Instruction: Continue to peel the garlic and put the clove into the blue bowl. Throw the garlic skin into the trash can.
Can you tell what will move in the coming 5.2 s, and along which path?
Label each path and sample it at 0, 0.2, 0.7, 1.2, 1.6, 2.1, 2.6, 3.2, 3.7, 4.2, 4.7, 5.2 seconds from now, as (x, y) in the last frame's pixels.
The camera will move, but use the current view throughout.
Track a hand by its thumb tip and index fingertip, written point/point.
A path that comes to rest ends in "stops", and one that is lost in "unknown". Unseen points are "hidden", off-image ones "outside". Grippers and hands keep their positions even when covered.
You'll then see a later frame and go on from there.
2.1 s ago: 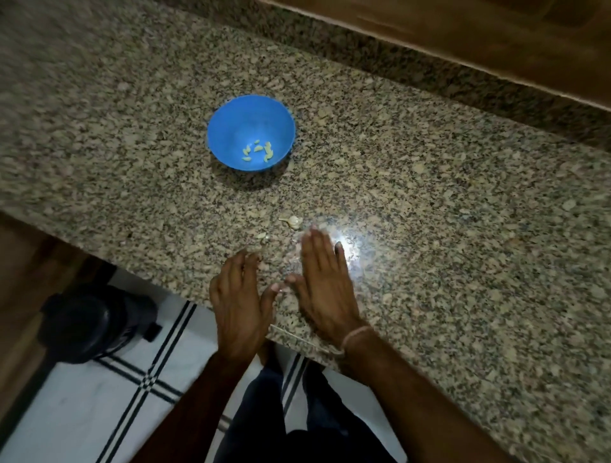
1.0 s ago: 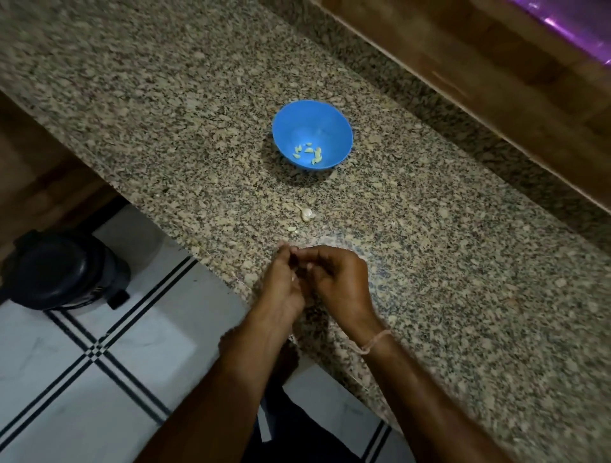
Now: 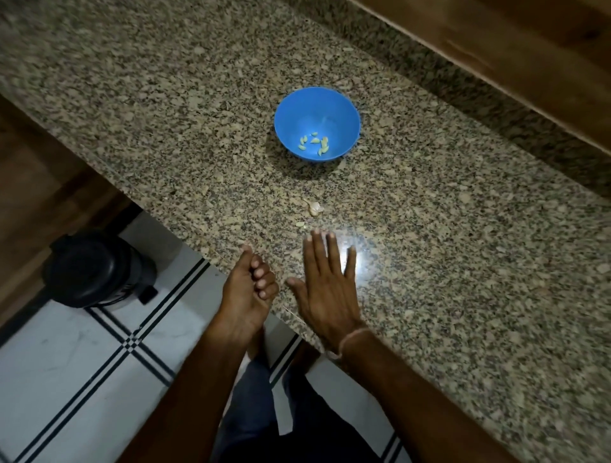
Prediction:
left hand: (249, 246)/(256, 265) (247, 246)/(253, 266) (250, 251)/(253, 270) (139, 256)/(127, 278) outside outside (37, 282)/(73, 276) (52, 264)/(67, 259) outside/(3, 261) (75, 233)/(84, 210) (277, 231)/(276, 213) (294, 211)/(288, 214)
right hand: (293, 273)/(314, 237) (291, 273)/(290, 247) (304, 274)/(300, 270) (190, 264)/(180, 275) outside outside (87, 263)/(81, 267) (79, 272)/(82, 269) (3, 242)/(4, 252) (87, 236)/(92, 241) (305, 236)/(315, 218) (315, 233)/(338, 211)

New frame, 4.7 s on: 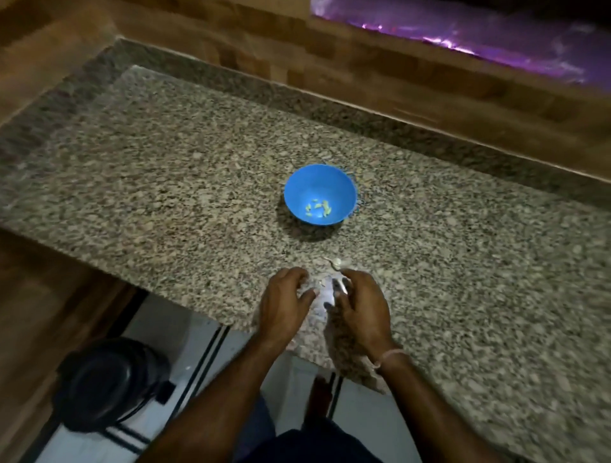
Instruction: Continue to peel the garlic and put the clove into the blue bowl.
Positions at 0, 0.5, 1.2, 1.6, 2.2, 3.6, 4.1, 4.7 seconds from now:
garlic bulb piece with stem: (337, 263) (337, 263) (339, 262) (352, 266) (373, 270) (379, 285) (366, 280) (340, 261)
left hand: (313, 294)/(307, 278) (323, 272)/(320, 276) (340, 274)/(344, 255) (348, 262)/(357, 263) (373, 270)/(375, 265) (376, 284)/(380, 277) (359, 275)/(361, 275) (347, 300)/(337, 283)
right hand: (339, 291)/(341, 273) (342, 285)/(356, 260) (344, 277)/(356, 255) (359, 274)/(359, 259) (381, 276)/(379, 270) (379, 287)/(384, 286) (371, 283)/(370, 283) (369, 301)/(370, 305)

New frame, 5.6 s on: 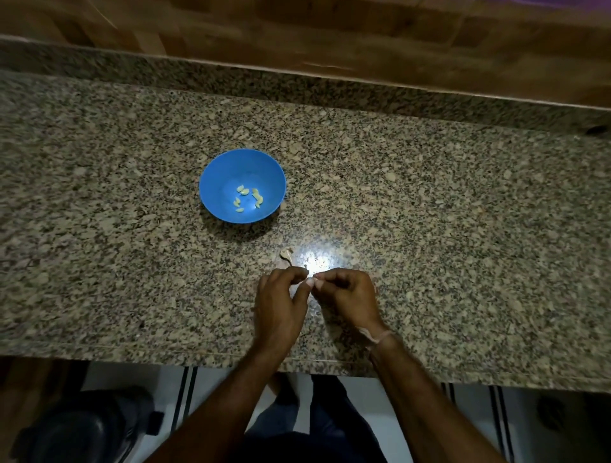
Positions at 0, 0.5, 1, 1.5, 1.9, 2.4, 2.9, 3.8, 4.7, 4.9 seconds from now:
left hand: (310, 279)/(310, 275) (314, 268)/(313, 282) (311, 271)/(310, 283) (305, 278)/(308, 292) (306, 273)/(306, 288) (309, 271)/(309, 287) (312, 274)/(311, 287) (314, 275)/(314, 288) (303, 271)/(303, 278) (300, 272)/(305, 277)
right hand: (316, 282)/(315, 281) (316, 276)/(317, 282) (317, 276)/(321, 292) (322, 271)/(323, 288) (323, 269)/(324, 287) (320, 270)/(321, 287) (318, 277)/(320, 293) (321, 275)/(326, 295) (321, 280)/(318, 280) (318, 279)/(316, 280)

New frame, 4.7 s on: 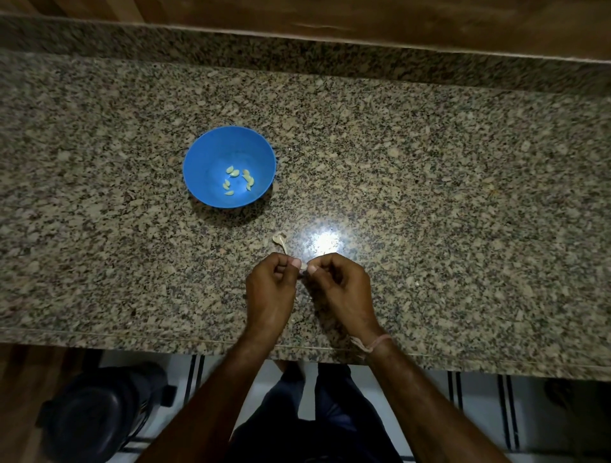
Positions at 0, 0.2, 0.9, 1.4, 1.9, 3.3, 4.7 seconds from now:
garlic clove: (304, 266) (302, 266) (305, 270) (308, 265) (304, 261) (296, 269) (315, 260)
left hand: (294, 257)/(295, 264) (292, 259)/(297, 264) (295, 263)/(295, 274) (302, 262)/(304, 275) (296, 259)/(305, 272) (289, 270)/(296, 265) (305, 261)/(318, 268)
right hand: (313, 266)/(311, 267) (311, 266)/(308, 267) (313, 267)/(309, 271) (310, 258)/(309, 268) (306, 259)/(304, 263) (296, 270)/(298, 263) (320, 265)/(316, 257)

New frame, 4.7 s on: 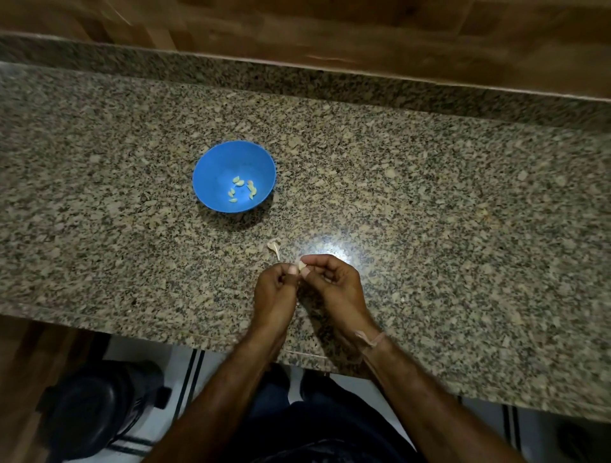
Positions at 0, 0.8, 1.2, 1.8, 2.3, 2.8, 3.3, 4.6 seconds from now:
right hand: (305, 271)/(302, 263) (306, 269)/(306, 264) (305, 276)/(305, 271) (304, 275)/(302, 270) (311, 273)/(309, 274) (308, 273)/(309, 273) stops

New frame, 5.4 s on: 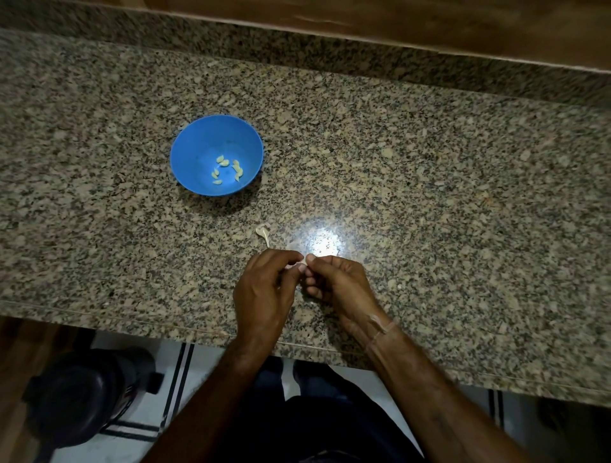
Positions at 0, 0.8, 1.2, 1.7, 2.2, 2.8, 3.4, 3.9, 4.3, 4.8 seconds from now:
garlic clove: (303, 263) (310, 267) (306, 263) (310, 263) (299, 257) (302, 260) (274, 256) (252, 252) (234, 249) (234, 249)
left hand: (297, 263)/(301, 257) (305, 269)/(313, 272) (300, 261)/(311, 271) (303, 260)/(309, 265) (293, 258)/(301, 262) (289, 256)/(293, 257) (288, 249)/(296, 241) (237, 257)/(227, 243) (278, 287)/(281, 262) (272, 277)/(279, 278)
right hand: (306, 257)/(305, 270) (314, 260)/(313, 268) (312, 255)/(310, 263) (312, 256)/(308, 261) (301, 262)/(298, 256) (303, 264)/(301, 260) (308, 256)/(313, 253) (309, 296)/(340, 257) (292, 291)/(315, 253) (308, 296)/(303, 274)

